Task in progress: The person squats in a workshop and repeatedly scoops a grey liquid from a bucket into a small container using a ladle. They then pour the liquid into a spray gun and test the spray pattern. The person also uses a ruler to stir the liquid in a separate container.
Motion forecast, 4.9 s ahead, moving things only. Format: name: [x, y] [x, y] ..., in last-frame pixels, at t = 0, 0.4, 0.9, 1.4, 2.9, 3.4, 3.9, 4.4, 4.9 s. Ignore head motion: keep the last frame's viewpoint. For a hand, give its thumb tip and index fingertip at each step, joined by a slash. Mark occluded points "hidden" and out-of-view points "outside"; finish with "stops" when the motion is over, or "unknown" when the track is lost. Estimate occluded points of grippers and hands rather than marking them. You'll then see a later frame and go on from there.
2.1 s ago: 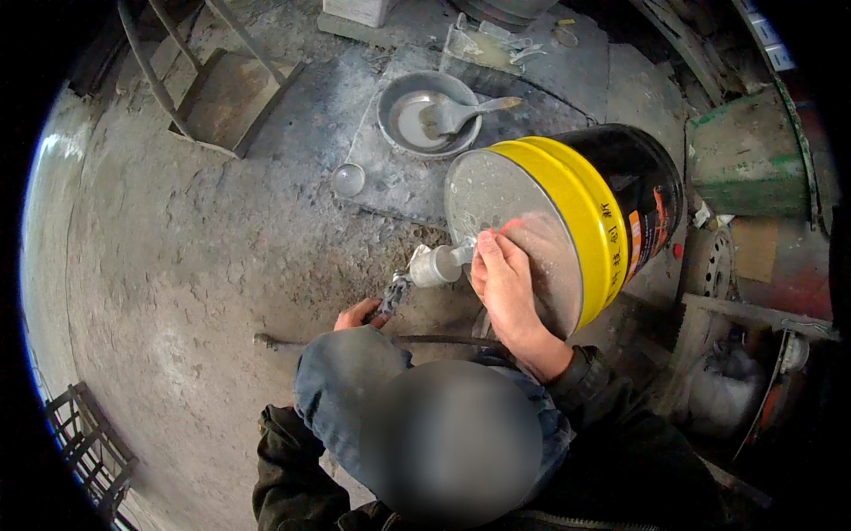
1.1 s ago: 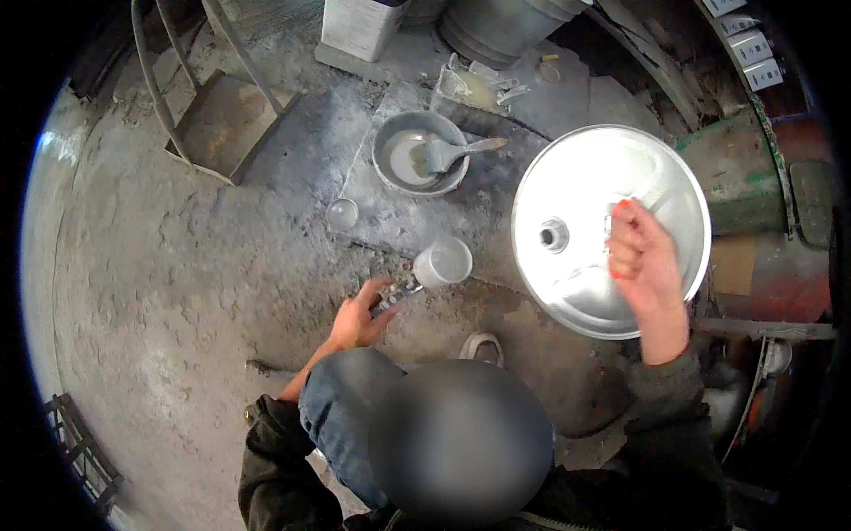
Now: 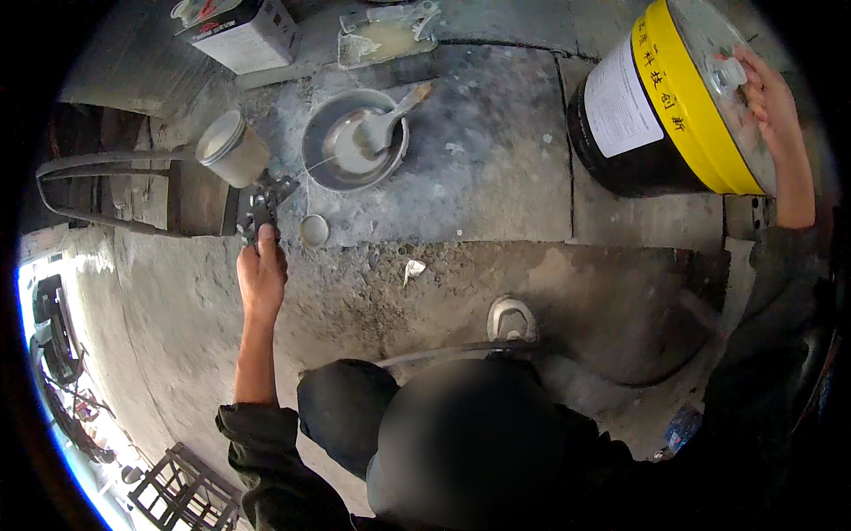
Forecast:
spray gun with grey cup: [253, 183] [240, 193] [240, 264] [294, 356] [367, 292] [375, 284] [366, 284] [364, 268] [367, 271]
small round grey cup lid: [314, 230] [314, 230] [314, 230] [312, 240] [342, 302] [359, 279] [347, 272] [391, 233] [385, 232]
left hand: [264, 225]/[280, 253] [256, 237]/[273, 266] [262, 299]/[269, 306] [313, 376]/[298, 367] [362, 330]/[343, 312] [372, 319]/[351, 301] [365, 320]/[346, 304] [362, 306]/[339, 292] [370, 306]/[348, 293]
right hand: [749, 50]/[731, 42] [740, 50]/[726, 48] [370, 225]/[364, 200] [328, 249]/[298, 218] [370, 317]/[318, 285] [362, 282]/[335, 238] [375, 294]/[339, 240] [385, 241]/[404, 220] [390, 260]/[380, 217]

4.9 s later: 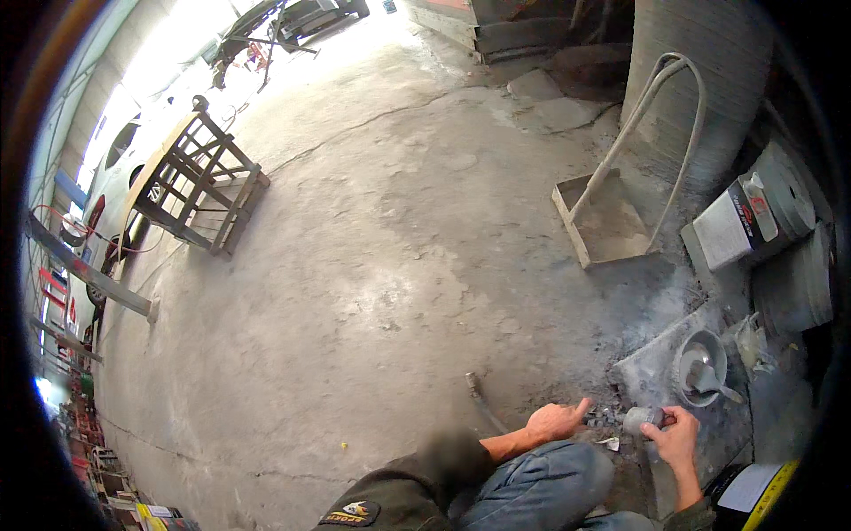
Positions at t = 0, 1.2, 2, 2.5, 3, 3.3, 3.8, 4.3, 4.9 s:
spray gun with grey cup: [620, 418] [708, 387] [744, 356] [796, 319] [774, 337] [807, 399] hidden hidden [774, 434]
small round grey cup lid: [660, 422] hidden hidden hidden [813, 350] hidden hidden hidden hidden
air hose with metal coupler: [477, 394] [473, 389] [682, 392] [722, 404] [711, 413] [762, 444] [725, 491] [720, 501] [704, 500]
left hand: [584, 429]/[585, 405] [486, 395]/[466, 391] [678, 390]/[673, 379] [704, 411]/[693, 399] [694, 414]/[679, 425] [745, 439]/[727, 457] [705, 498]/[705, 486] [699, 495]/[696, 487] [768, 420]/[759, 417]
right hand: [644, 435]/[663, 411] [694, 403]/[693, 418] [732, 367]/[725, 370] [778, 323]/[776, 303] [748, 349]/[744, 343] [803, 400]/[791, 395] unknown

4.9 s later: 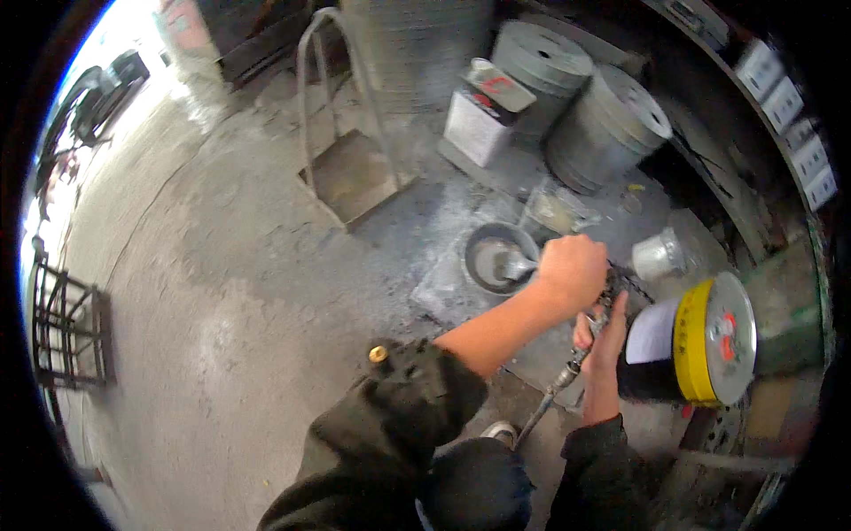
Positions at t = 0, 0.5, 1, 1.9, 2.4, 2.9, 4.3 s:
spray gun with grey cup: [625, 276] [617, 264] [636, 281] [675, 319] [652, 303] [662, 253] [474, 331]
small round grey cup lid: [673, 251] [660, 240] [691, 260] [730, 320] [709, 293] hidden [466, 299]
air hose with metal coupler: [557, 385] [553, 382] [558, 376] [572, 382] [565, 373] [585, 318] [342, 362]
left hand: [599, 269]/[584, 272] [591, 268]/[585, 265] [563, 312]/[552, 291] [556, 399]/[556, 376] [558, 397]/[559, 382] [597, 321]/[595, 313] [432, 318]/[462, 290]
right hand: [627, 292]/[595, 310] [616, 283]/[585, 306] [640, 289]/[607, 299] [668, 327]/[645, 326] [668, 313]/[638, 297] [671, 261]/[652, 237] [483, 351]/[486, 347]

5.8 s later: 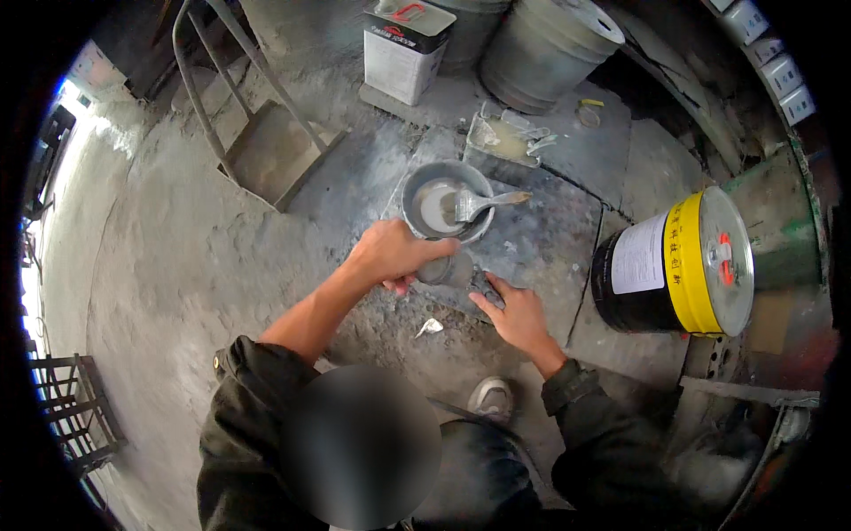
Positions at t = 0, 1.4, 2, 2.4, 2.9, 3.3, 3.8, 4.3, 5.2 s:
yellow and black metal drum: [673, 265] [673, 265] [673, 265] [669, 266] [656, 284] [563, 325] [554, 328] [553, 324] [575, 314]
spray gun with grey cup: [468, 280] [521, 210] [411, 297] [420, 312] [429, 319] [435, 327] [431, 332] [424, 339] [433, 323]
small round grey cup lid: [432, 265] [370, 264] [378, 262] stops
left hand: [454, 244]/[405, 274] [416, 292]/[406, 256] [399, 322]/[391, 296] [397, 339]/[393, 316] [396, 352]/[400, 340] [397, 358]/[401, 344] [391, 366]/[396, 350] [386, 370]/[390, 355] [403, 350]/[404, 334]
right hand: [474, 297]/[490, 273] [512, 254]/[537, 230] [677, 257]/[677, 244] [731, 227]/[728, 243] [731, 243]/[729, 255] [590, 291]/[585, 316] [497, 314]/[490, 339] [481, 318]/[470, 341] [580, 282]/[573, 308]

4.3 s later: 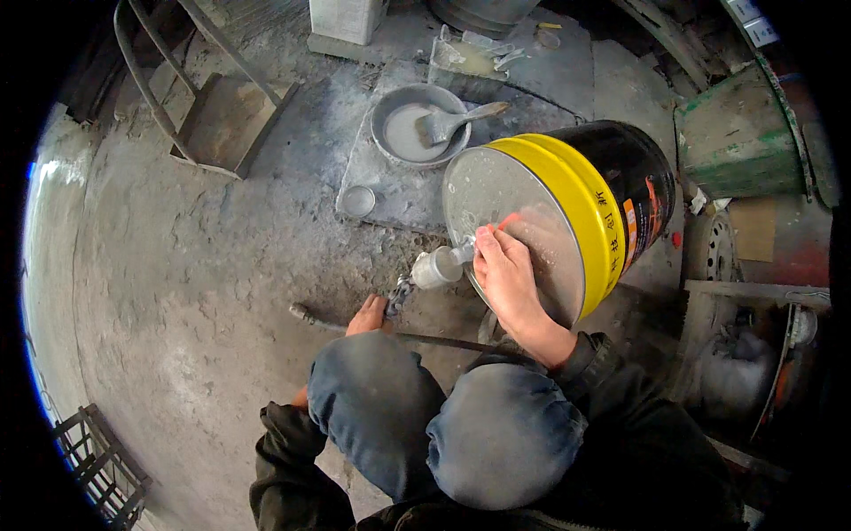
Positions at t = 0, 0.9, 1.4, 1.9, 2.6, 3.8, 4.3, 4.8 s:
yellow and black metal drum: [565, 219] [587, 198] [658, 173] stops
spray gun with grey cup: [418, 279] [425, 257] [357, 164] [335, 100] [346, 105] [404, 164] [400, 163] [392, 175]
left hand: [385, 321]/[386, 303] [400, 293]/[397, 275] [361, 209]/[348, 194] [345, 136]/[338, 137] [354, 142]/[342, 137] [387, 211]/[360, 197] [388, 201]/[359, 203] [384, 215]/[356, 209]
right hand: [482, 231]/[475, 259] [586, 168]/[584, 196] [718, 139]/[716, 150] [714, 140]/[707, 145] [710, 135]/[703, 144] [411, 204]/[402, 159] [430, 154]/[419, 168] [420, 177]/[407, 192]

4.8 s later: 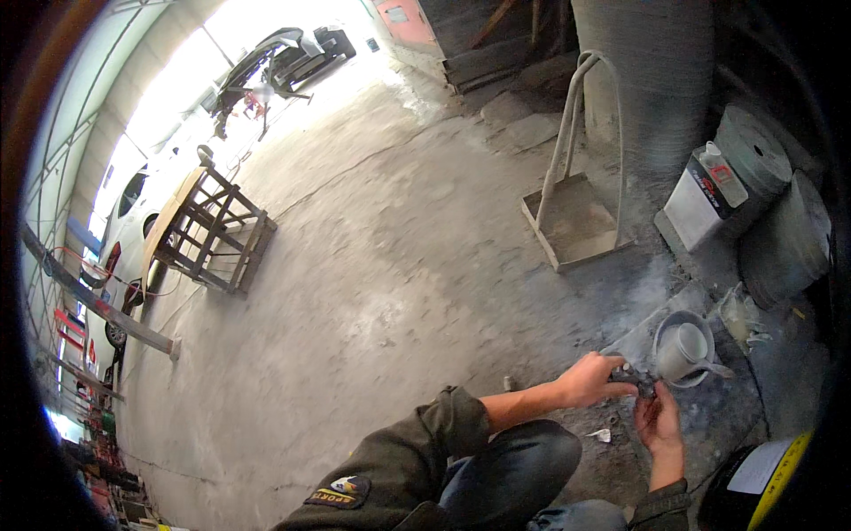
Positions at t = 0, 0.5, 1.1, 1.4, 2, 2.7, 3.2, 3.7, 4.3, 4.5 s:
spray gun with grey cup: [652, 372] [640, 376] [554, 399] [534, 403] [572, 402] [599, 417] [611, 411] [636, 373] hidden hidden
small round grey cup lid: [611, 363] [611, 363] [611, 363] [612, 363] [612, 396] [635, 414] [649, 414] outside hidden hidden
left hand: [631, 391]/[619, 372] [618, 392]/[610, 378] [535, 411]/[523, 399] [517, 413]/[509, 401] [550, 410]/[538, 397] [576, 420]/[566, 402] [589, 416]/[576, 400] [618, 393]/[622, 378] [662, 494]/[697, 489] [656, 481]/[680, 475]
right hand: [661, 386]/[647, 387] [643, 396]/[642, 388] [611, 378]/[622, 362] [606, 381]/[624, 349] [608, 415]/[613, 375] [634, 413]/[655, 380] [644, 423]/[667, 390] [664, 419]/[684, 409] unknown

